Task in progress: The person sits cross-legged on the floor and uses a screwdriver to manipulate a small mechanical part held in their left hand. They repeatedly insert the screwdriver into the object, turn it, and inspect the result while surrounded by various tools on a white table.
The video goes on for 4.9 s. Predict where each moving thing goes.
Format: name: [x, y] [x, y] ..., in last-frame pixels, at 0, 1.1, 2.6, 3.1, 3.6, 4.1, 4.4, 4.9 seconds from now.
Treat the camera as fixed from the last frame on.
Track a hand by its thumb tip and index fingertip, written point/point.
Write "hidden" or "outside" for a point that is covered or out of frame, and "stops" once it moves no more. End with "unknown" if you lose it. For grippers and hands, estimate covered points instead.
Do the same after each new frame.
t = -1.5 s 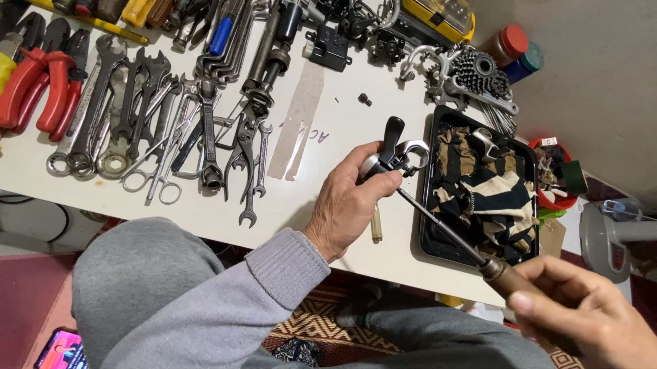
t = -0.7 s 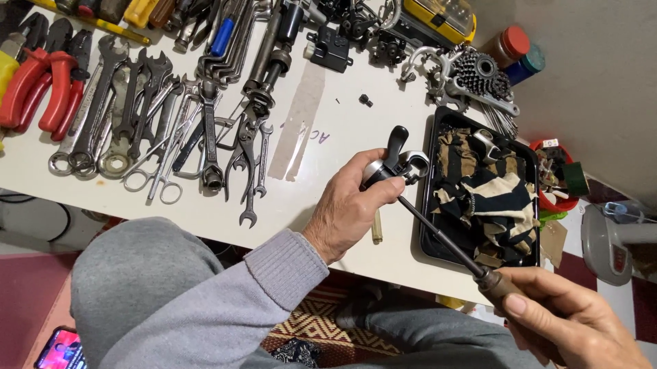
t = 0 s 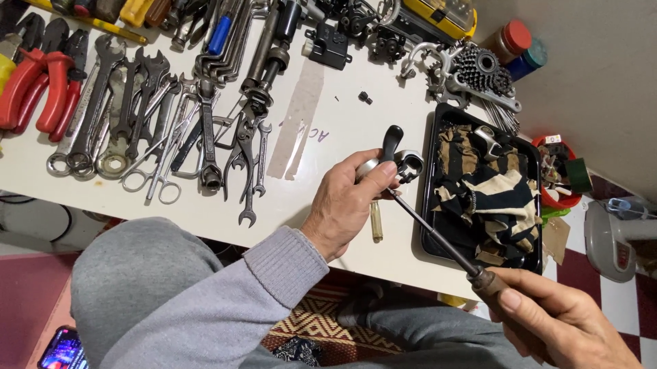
silver and black bicycle gear shifter: [387, 167] [390, 169] [416, 203] [417, 206] [422, 213] [432, 218] [430, 216] [436, 219]
large wooden-handled screwdriver: [470, 270] [463, 276] [406, 195] [450, 182] stops
left hand: [391, 166]/[390, 150] [391, 169]/[396, 154] [421, 223]/[419, 184] [424, 226]/[421, 187] [415, 232]/[422, 196] [419, 232]/[441, 196] [416, 229]/[437, 188] [434, 237]/[440, 192]
right hand: [506, 295]/[480, 273] [496, 302]/[466, 277] [396, 228]/[409, 220] [452, 228]/[460, 194] [421, 235]/[454, 200] [431, 238]/[464, 213] [433, 234]/[464, 217] [449, 241]/[494, 182]

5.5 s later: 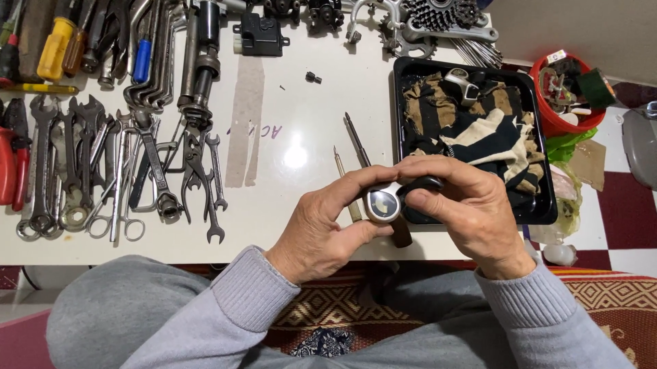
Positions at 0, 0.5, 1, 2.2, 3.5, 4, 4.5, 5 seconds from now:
silver and black bicycle gear shifter: [388, 200] [384, 195] [388, 198] [376, 203] [350, 208] [348, 201] [350, 207] [350, 211]
left hand: [392, 229]/[393, 174] [391, 226]/[384, 175] [377, 217]/[386, 180] [367, 200]/[372, 155] [319, 166]/[337, 168] [319, 160]/[333, 162] [327, 162]/[342, 162] [335, 166]/[347, 167]
right hand: [411, 197]/[405, 172] [407, 198]/[405, 174] [406, 201]/[411, 175] [397, 204]/[407, 190] [371, 212]/[379, 199] [370, 215]/[381, 198] [370, 222]/[375, 203] [369, 227]/[377, 206]

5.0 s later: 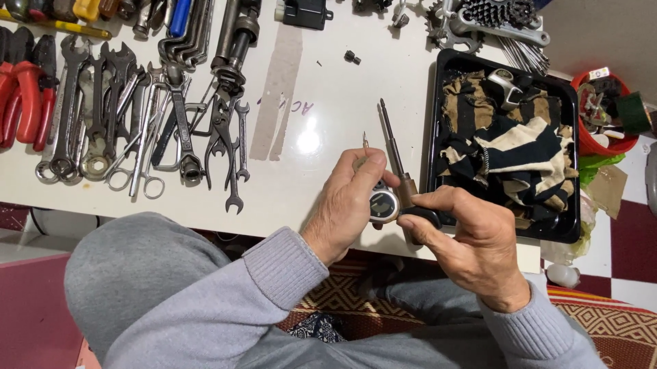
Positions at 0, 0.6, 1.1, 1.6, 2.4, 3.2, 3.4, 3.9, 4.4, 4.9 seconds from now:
silver and black bicycle gear shifter: [385, 203] [391, 214] [393, 225] [401, 240] [397, 231] [384, 215] [381, 205] [371, 196] [381, 202] [391, 238]
left hand: [377, 154]/[385, 157] [388, 158]/[405, 172] [399, 164]/[422, 167] [416, 188]/[429, 175] [402, 175]/[415, 166] [375, 160]/[394, 178] [364, 149]/[382, 162] [345, 146]/[362, 154] [360, 146]/[376, 168] [399, 187]/[396, 220]
right hand: [404, 222]/[415, 202] [412, 234]/[409, 195] [427, 265]/[409, 159] [430, 241]/[418, 167] [420, 226]/[415, 198] [410, 229]/[431, 220] [407, 225]/[431, 217] [391, 222]/[414, 225] [407, 225]/[430, 219] [412, 236]/[428, 227]

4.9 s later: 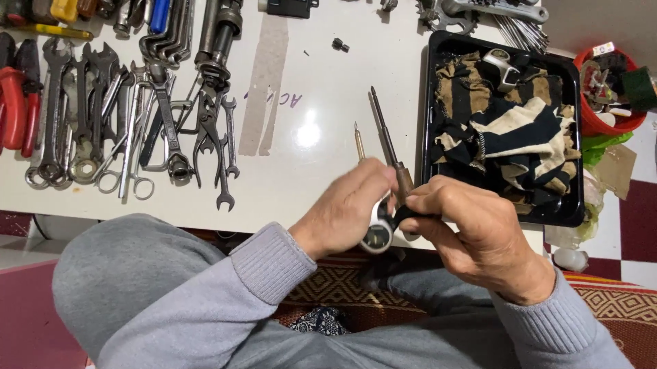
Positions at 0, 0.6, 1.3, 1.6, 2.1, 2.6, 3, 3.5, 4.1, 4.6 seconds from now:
silver and black bicycle gear shifter: [381, 228] [382, 234] [386, 193] [349, 157] [325, 146] [323, 131] [334, 135] [343, 138] [350, 134] [352, 139]
large wooden-handled screwdriver: [393, 160] [393, 160] [393, 160] [397, 160] [415, 159] [436, 236] [437, 238] [444, 240] [458, 230] [460, 229]
left hand: [388, 175]/[387, 209] [401, 167]/[419, 183] [400, 180]/[390, 205] [342, 127]/[364, 146] [304, 107]/[339, 134] [300, 86]/[337, 111] [314, 87]/[347, 111] [328, 91]/[353, 125] [341, 102]/[348, 146] [344, 110]/[346, 156]
right hand: [401, 224]/[418, 214] [400, 223]/[392, 180] [420, 171]/[399, 163] [388, 197]/[401, 171] [405, 184]/[419, 155] [463, 270]/[449, 230] [464, 273]/[458, 233] [464, 276]/[467, 228] [485, 273]/[480, 222] [482, 257]/[489, 218]

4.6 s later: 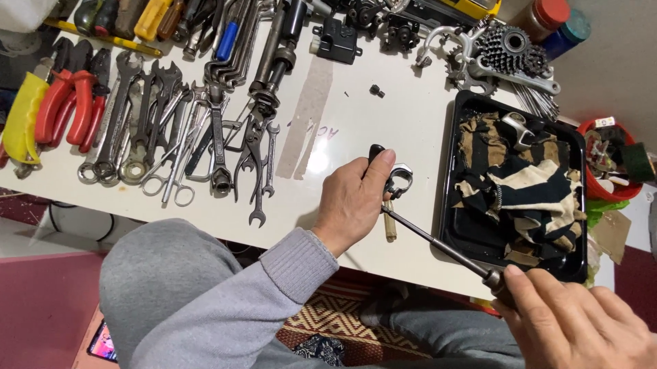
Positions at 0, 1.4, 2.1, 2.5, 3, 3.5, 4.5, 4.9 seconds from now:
silver and black bicycle gear shifter: [390, 178] [383, 173] [388, 178] [369, 162] [414, 199] [418, 209] [432, 212] [448, 219]
large wooden-handled screwdriver: [485, 274] [474, 267] [476, 274] [509, 260] [443, 209] [429, 199] stops
left hand: [388, 153]/[382, 192] [377, 153]/[372, 189] [381, 159]/[368, 194] [357, 136]/[367, 163] [432, 219]/[417, 174] [427, 230]/[427, 185] [454, 257]/[425, 178] [442, 260]/[446, 195]
right hand: [498, 303]/[509, 267] [486, 287]/[495, 256] [492, 307]/[491, 259] [511, 288]/[520, 254] [434, 241]/[441, 208] [462, 218]/[453, 195] [445, 242]/[448, 211] [469, 242]/[455, 197]

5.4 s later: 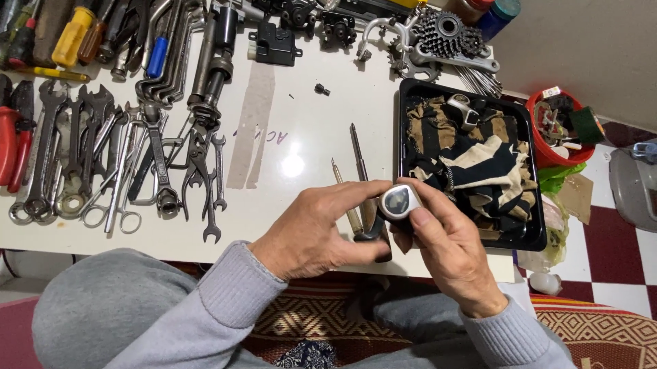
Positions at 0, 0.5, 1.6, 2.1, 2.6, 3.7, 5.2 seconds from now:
silver and black bicycle gear shifter: [395, 205] [397, 214] [402, 201] [400, 202] [388, 219] [395, 197] [382, 207]
left hand: [383, 248]/[394, 185] [383, 235]/[396, 201] [382, 221]/[388, 184] [383, 220]/[389, 184] [381, 244]/[399, 192] [381, 212]/[397, 188] [408, 259]/[386, 181]
right hand: [417, 213]/[402, 182] [424, 221]/[401, 190] [423, 214]/[409, 179] [420, 214]/[408, 180] [415, 226]/[395, 193] [415, 210]/[409, 178] [423, 237]/[393, 179]

